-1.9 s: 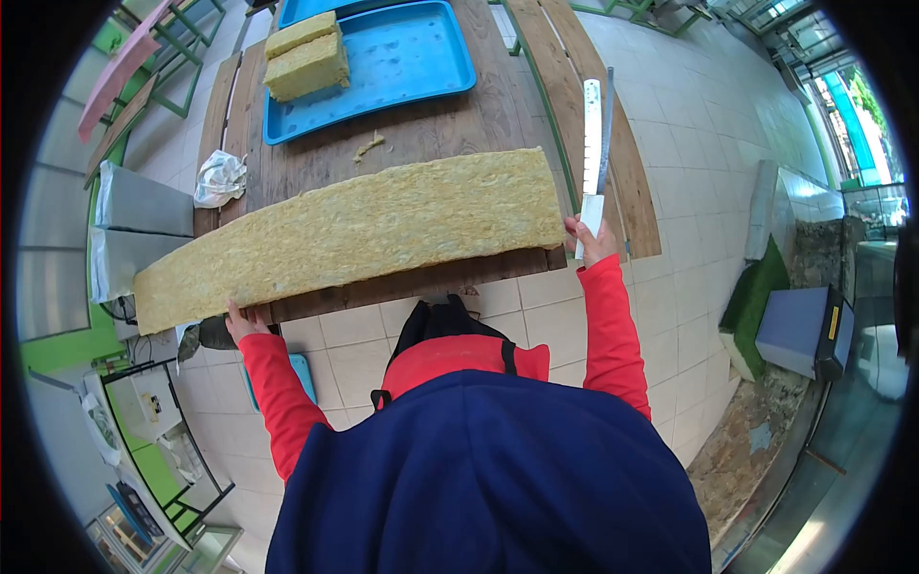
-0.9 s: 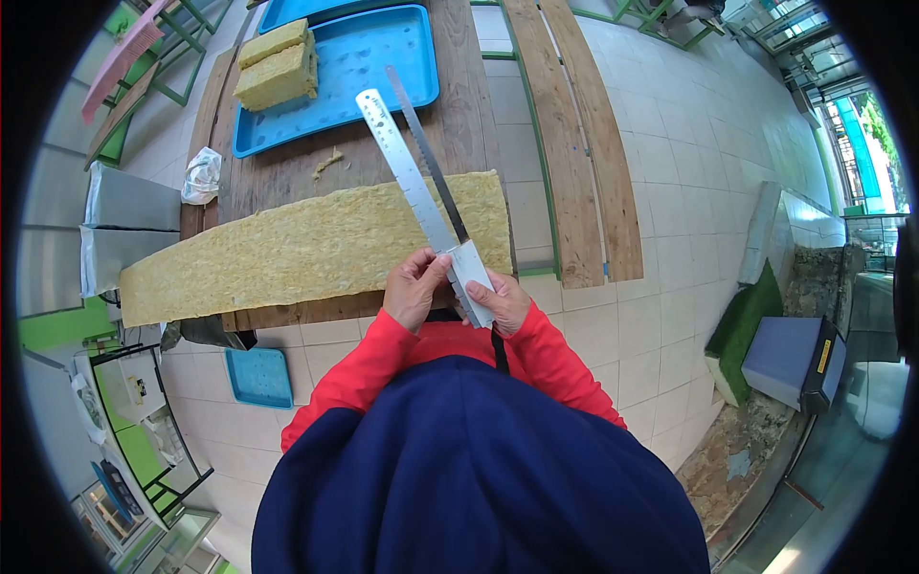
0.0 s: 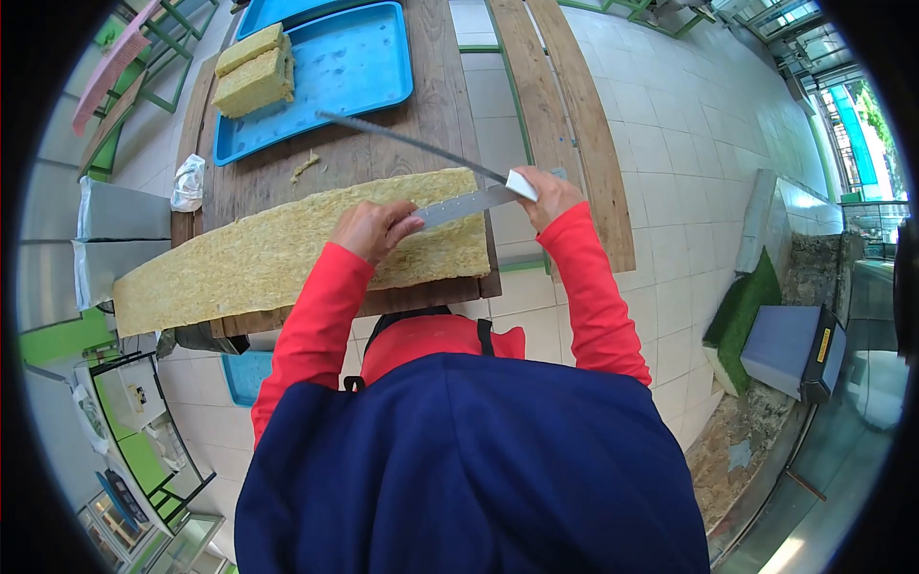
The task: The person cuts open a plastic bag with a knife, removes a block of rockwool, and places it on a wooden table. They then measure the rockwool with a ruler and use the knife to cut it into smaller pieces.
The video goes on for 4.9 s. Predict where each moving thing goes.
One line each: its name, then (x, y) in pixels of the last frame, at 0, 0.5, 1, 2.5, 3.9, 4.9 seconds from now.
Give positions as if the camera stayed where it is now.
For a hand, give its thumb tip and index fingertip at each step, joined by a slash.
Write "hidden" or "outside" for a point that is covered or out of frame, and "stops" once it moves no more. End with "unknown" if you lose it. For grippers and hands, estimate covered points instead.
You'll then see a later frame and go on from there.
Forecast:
metal ruler: (457, 208) (429, 192) (423, 191) (424, 189) (444, 185) (443, 185)
long knife with white handle: (448, 155) (452, 144) (446, 149) (448, 145) (475, 209) (474, 241)
left hand: (419, 219)/(409, 218) (443, 234)/(442, 197) (453, 239)/(441, 195) (461, 239)/(439, 192) (453, 236)/(441, 192) (452, 235)/(442, 192)
right hand: (521, 196)/(516, 170) (515, 189)/(518, 169) (507, 192)/(510, 172) (508, 192)/(512, 172) (495, 308)/(500, 275) (502, 365)/(502, 300)

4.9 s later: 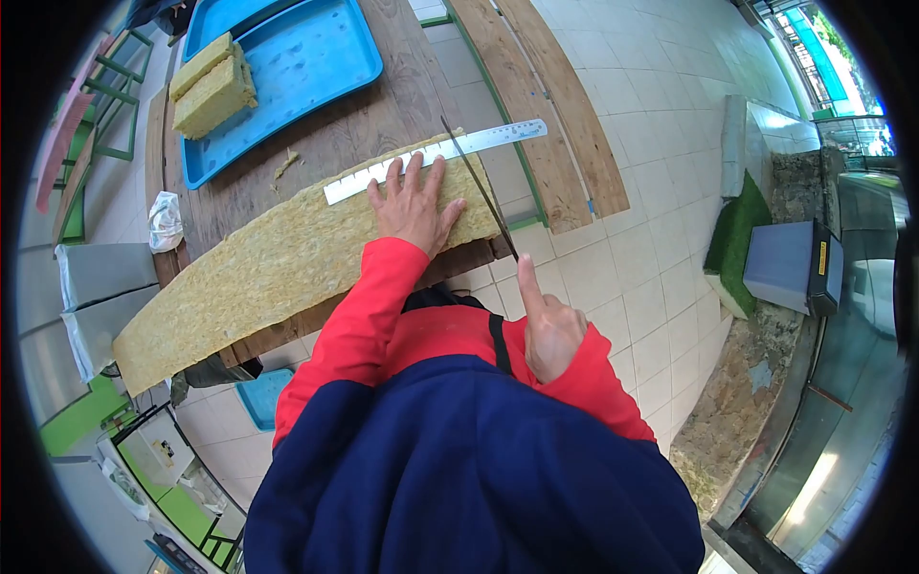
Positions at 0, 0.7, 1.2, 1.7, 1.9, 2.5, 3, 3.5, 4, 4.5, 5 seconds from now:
long knife with white handle: (487, 199) (466, 175) (463, 194) (446, 162) (435, 177) (441, 192) (423, 168) (417, 191) (406, 170) (399, 185) (392, 189)
left hand: (458, 201)/(438, 160) (452, 202)/(424, 161) (450, 204)/(425, 163) (443, 205)/(414, 164) (442, 210)/(411, 168) (437, 212)/(413, 168) (436, 211)/(405, 169) (434, 214)/(402, 170) (427, 212)/(396, 170) (418, 216)/(388, 175) (417, 216)/(388, 174)
right hand: (540, 320)/(529, 253) (508, 280)/(500, 223) (521, 299)/(503, 241) (504, 264)/(485, 207) (495, 272)/(475, 216) (504, 293)/(486, 236) (482, 260)/(467, 210) (482, 284)/(461, 231) (464, 256)/(449, 207) (463, 273)/(443, 222) (450, 274)/(430, 223)

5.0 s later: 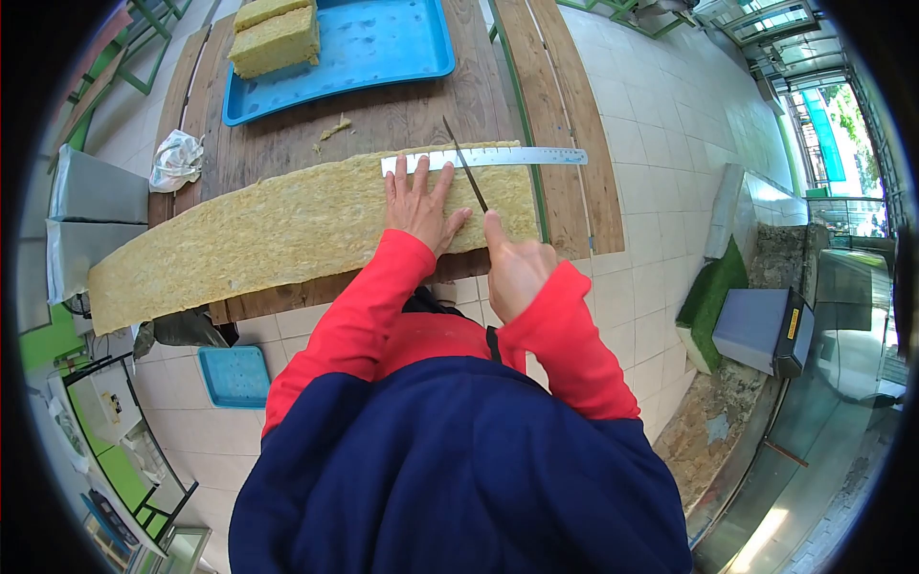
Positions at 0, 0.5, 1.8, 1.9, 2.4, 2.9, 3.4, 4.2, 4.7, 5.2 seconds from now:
long knife with white handle: (470, 175) (471, 163) (451, 175) (449, 179) (445, 193) (431, 182) (426, 182) (421, 179) (411, 185) (399, 184)
left hand: (466, 210)/(448, 164) (457, 210)/(433, 166) (451, 209)/(424, 167) (451, 210)/(424, 167) (447, 211)/(424, 166) stops
right hand: (506, 264)/(497, 215) (517, 256)/(510, 212) (499, 261)/(494, 218) (497, 263)/(492, 221) (494, 279)/(486, 230) (486, 264)/(475, 220) (481, 265)/(472, 223) (475, 252)/(463, 215) (470, 256)/(458, 216) (448, 246)/(445, 229)

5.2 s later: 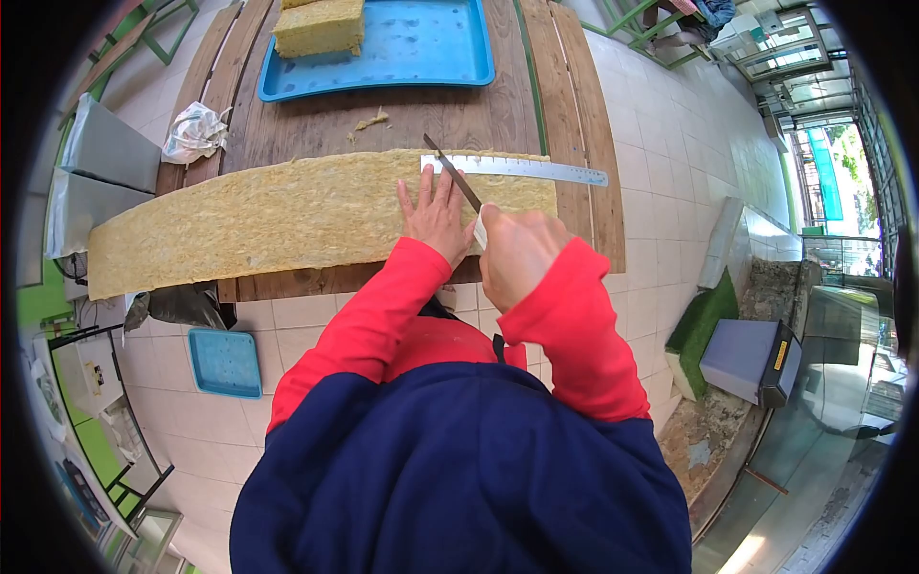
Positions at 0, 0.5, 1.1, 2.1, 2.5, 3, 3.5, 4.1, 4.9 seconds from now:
metal ruler: (515, 166) (516, 167) (517, 168) (519, 168) (512, 168) (531, 158) (505, 203) (471, 239) (470, 237)
long knife with white handle: (458, 179) (456, 174) (455, 178) (490, 143) (498, 101) (548, 142) (564, 173) (632, 205) (591, 167)
right hand: (498, 244)/(496, 228) (508, 238)/(497, 209) (507, 240)/(502, 218) (558, 216)/(548, 194) (561, 157)/(560, 139) (559, 193)/(560, 181) (510, 255)/(513, 240) (580, 258)/(571, 255) (559, 236)/(552, 238)

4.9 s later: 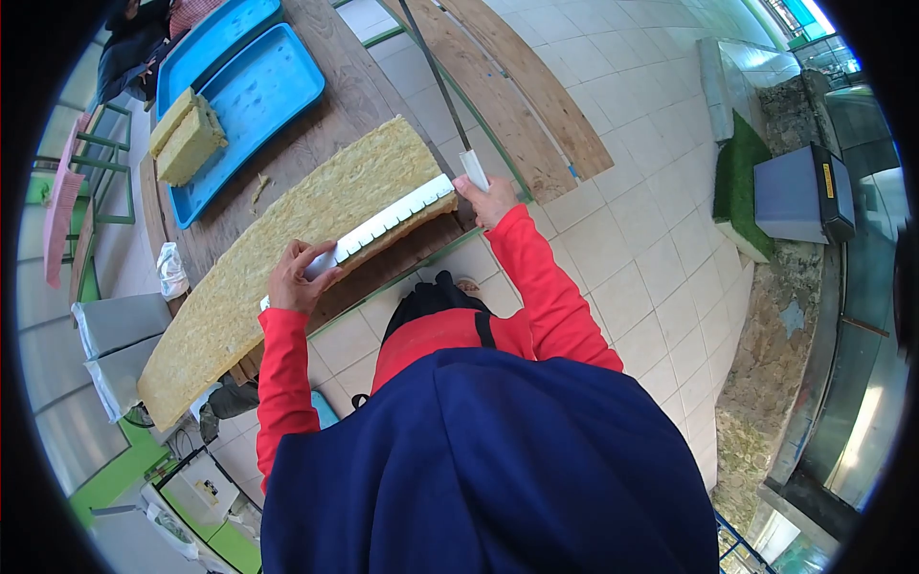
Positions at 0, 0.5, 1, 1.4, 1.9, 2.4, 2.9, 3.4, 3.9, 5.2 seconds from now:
long knife with white handle: (445, 93) (444, 90) (443, 86) (444, 87) (443, 88) (446, 87) (444, 88) (444, 91) (458, 94) (422, 163)
left hand: (338, 272)/(330, 244) (337, 272)/(330, 244) (332, 271)/(322, 247) (331, 269)/(322, 247) (330, 266)/(322, 247) (391, 260)/(386, 231) (430, 252)/(419, 208) (427, 253)/(419, 207) unknown
right hand: (455, 180)/(458, 183) (451, 181)/(456, 185) (453, 179)/(457, 186) (453, 178)/(459, 188) (453, 178)/(458, 189) (452, 179)/(458, 191) (451, 181)/(458, 190) (452, 179)/(459, 192) (468, 182)/(467, 191) (463, 252)/(463, 227)

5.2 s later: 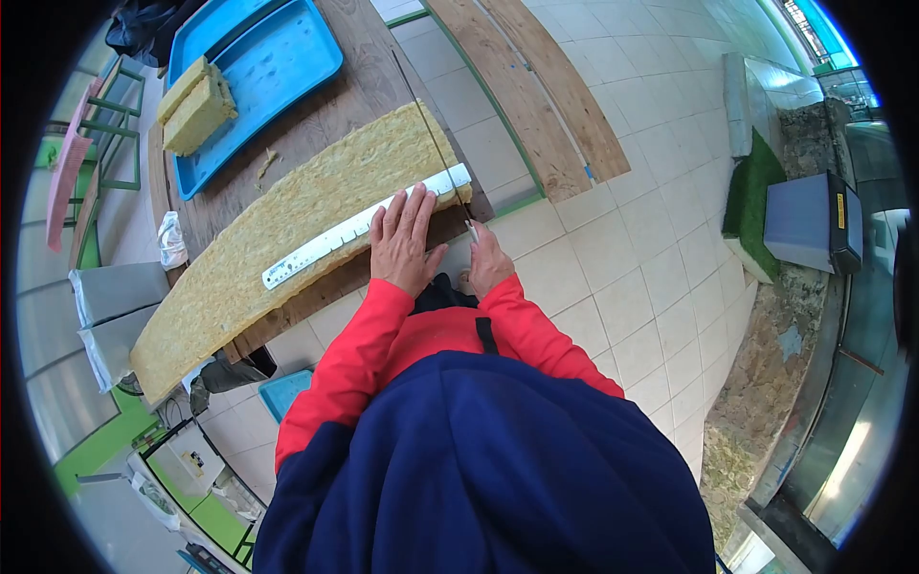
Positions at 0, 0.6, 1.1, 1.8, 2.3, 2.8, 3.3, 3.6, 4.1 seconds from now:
long knife with white handle: (438, 151) (436, 148) (429, 166) (423, 145) (405, 163) (418, 166) (404, 154) stops
left hand: (442, 249)/(430, 192) (433, 247)/(423, 197) (433, 252)/(417, 197) (426, 247)/(415, 202) (418, 253)/(400, 207) (416, 255)/(400, 207) stops
right hand: (473, 246)/(474, 220) (475, 252)/(476, 227) (471, 264)/(469, 236) (463, 248)/(462, 219) (460, 269)/(455, 239) (460, 265)/(458, 239) (451, 251)/(449, 224) stops

